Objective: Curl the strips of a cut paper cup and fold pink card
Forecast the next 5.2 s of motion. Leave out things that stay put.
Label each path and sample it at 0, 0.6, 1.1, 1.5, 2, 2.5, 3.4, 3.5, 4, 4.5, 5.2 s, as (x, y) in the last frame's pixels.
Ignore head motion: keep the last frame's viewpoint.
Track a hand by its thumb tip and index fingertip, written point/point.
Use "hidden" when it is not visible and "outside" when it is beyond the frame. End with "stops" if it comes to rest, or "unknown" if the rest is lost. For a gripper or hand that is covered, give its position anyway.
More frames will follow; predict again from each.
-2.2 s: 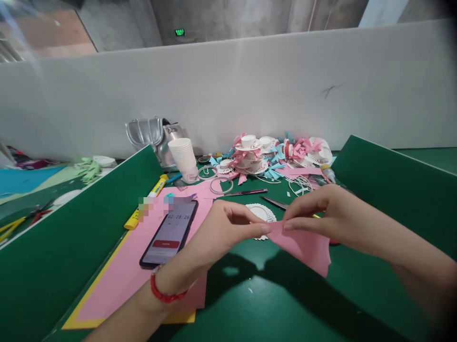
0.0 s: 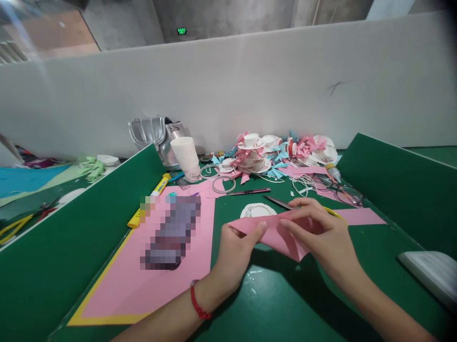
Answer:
pink card piece: (275, 234) (280, 236) (283, 238) (283, 239) (283, 239) (283, 240) (284, 233) (283, 233) (282, 236) stops
right hand: (283, 223)/(287, 224) (293, 224)/(302, 214) (291, 223)/(293, 217) (289, 224)/(290, 209) (289, 224)/(290, 211) (288, 225)/(290, 214) (286, 222)/(288, 219) (286, 222)/(288, 219) (287, 222)/(290, 220) (287, 225)/(290, 221) (283, 224)/(287, 222)

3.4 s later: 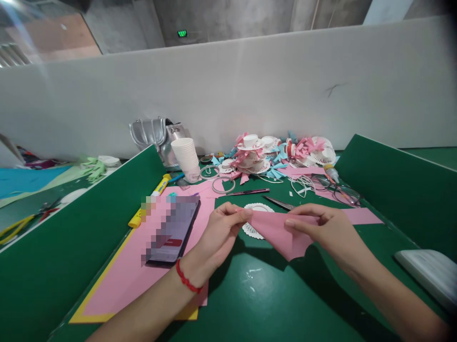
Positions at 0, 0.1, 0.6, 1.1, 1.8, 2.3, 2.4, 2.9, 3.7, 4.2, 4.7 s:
pink card piece: (281, 232) (280, 232) (279, 235) (280, 236) (280, 238) (279, 238) (280, 239) (279, 242) (277, 248) (262, 244) (265, 236)
left hand: (254, 213)/(240, 217) (252, 212)/(237, 214) (226, 207)/(223, 194) (255, 215)/(244, 219) (245, 205)/(242, 211) (255, 214)/(254, 220) (255, 213)/(254, 216) (260, 217)/(247, 235) (261, 223)/(255, 237) (250, 216)/(251, 226) (250, 216)/(252, 228)
right hand: (284, 221)/(286, 218) (283, 221)/(286, 219) (285, 221)/(288, 219) (284, 224)/(287, 221) (281, 223)/(284, 222) (284, 223)/(287, 222) (284, 222)/(287, 223) (284, 222)/(285, 222) (277, 224)/(281, 228) (274, 230)/(279, 237) (278, 225)/(282, 231)

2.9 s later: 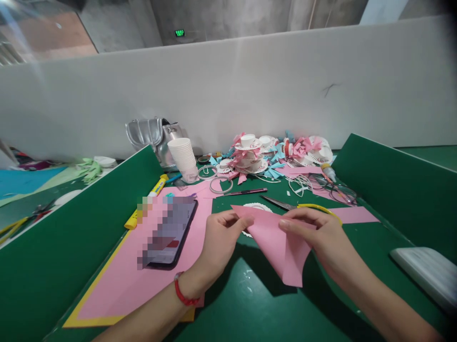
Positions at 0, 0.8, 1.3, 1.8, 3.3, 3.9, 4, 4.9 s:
pink card piece: (276, 242) (274, 248) (259, 244) (262, 236) (253, 287) (241, 265) (242, 265) (259, 256)
left hand: (257, 217)/(244, 235) (258, 223)/(252, 237) (247, 216)/(249, 226) (247, 216)/(249, 228) (266, 249)/(266, 262) (253, 230)/(252, 237) (253, 227)/(252, 234) (249, 235)/(248, 239)
right hand: (280, 222)/(282, 222) (275, 224)/(278, 227) (271, 229)/(276, 237) (275, 225)/(280, 231) (269, 244)/(265, 250) (288, 217)/(290, 220) (283, 215)/(282, 217) (287, 217)/(285, 220)

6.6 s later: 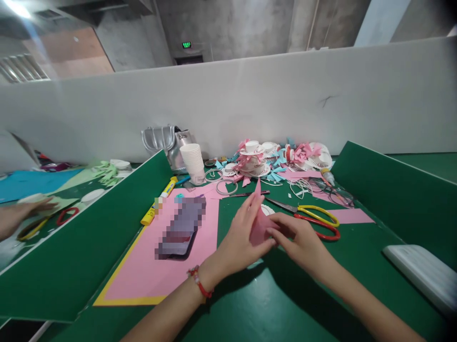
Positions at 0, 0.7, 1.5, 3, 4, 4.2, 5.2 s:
pink card piece: (260, 225) (263, 236) (266, 239) (267, 240) (263, 257) (266, 243) (264, 235)
left hand: (272, 242)/(265, 200) (268, 231)/(273, 233) (268, 233)/(273, 236) (269, 233)/(274, 239) (265, 231)/(269, 232) (269, 234)/(274, 249) (257, 225)/(256, 224)
right hand: (268, 228)/(265, 229) (272, 226)/(275, 230) (275, 225)/(271, 223) (274, 226)/(271, 224) (270, 236)/(267, 236) (272, 230)/(270, 228) (276, 222)/(276, 226)

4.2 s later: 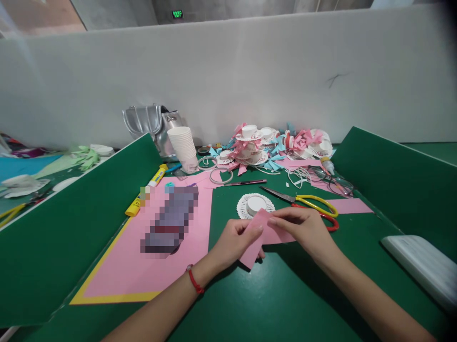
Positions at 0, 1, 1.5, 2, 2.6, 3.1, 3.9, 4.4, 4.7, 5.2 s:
pink card piece: (261, 236) (259, 226) (256, 227) (254, 242) (256, 259) (256, 260) (257, 259) (257, 215) (257, 217) (257, 221)
left hand: (265, 226)/(269, 241) (251, 217)/(251, 214) (249, 214)/(250, 217) (255, 218)/(256, 222) (260, 225)/(259, 230) (259, 225)/(261, 232) (255, 219)/(257, 225) (255, 225)/(258, 237) (238, 224)/(251, 206) (248, 214)/(246, 224)
right hand: (268, 221)/(266, 219) (272, 213)/(272, 217) (269, 219)/(267, 223) (264, 226)/(265, 234) (260, 230)/(260, 234) (260, 229)/(259, 233) (257, 232)/(259, 241) (272, 212)/(268, 211) (277, 208)/(265, 205) (270, 215)/(265, 213)

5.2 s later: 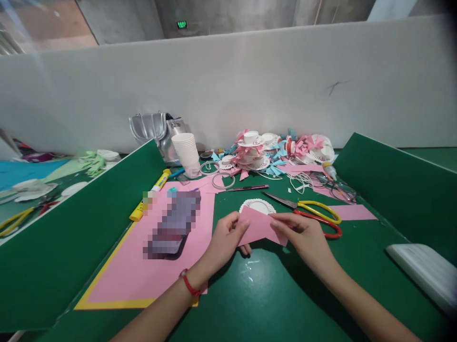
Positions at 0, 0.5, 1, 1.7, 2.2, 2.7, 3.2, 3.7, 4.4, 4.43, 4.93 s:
pink card piece: (259, 227) (263, 238) (263, 237) (251, 240) (250, 248) (251, 247) (249, 258) (251, 241) (283, 266) (283, 266) (265, 245)
left hand: (251, 221)/(249, 230) (258, 233)/(253, 246) (257, 230)/(254, 243) (244, 216)/(244, 225) (252, 223)/(252, 234) (251, 223)/(253, 234) (258, 234)/(246, 245) (244, 217)/(231, 235) (288, 302)/(278, 301) (288, 302)/(279, 301) (291, 291)/(298, 274)
right hand: (273, 222)/(268, 219) (270, 230)/(266, 229) (273, 227)/(267, 228) (265, 231)/(263, 236) (266, 229)/(271, 239) (268, 226)/(269, 229) (263, 233)/(279, 242) (276, 215)/(276, 223) (275, 214)/(271, 220) (276, 212)/(272, 219) (270, 224)/(267, 228)

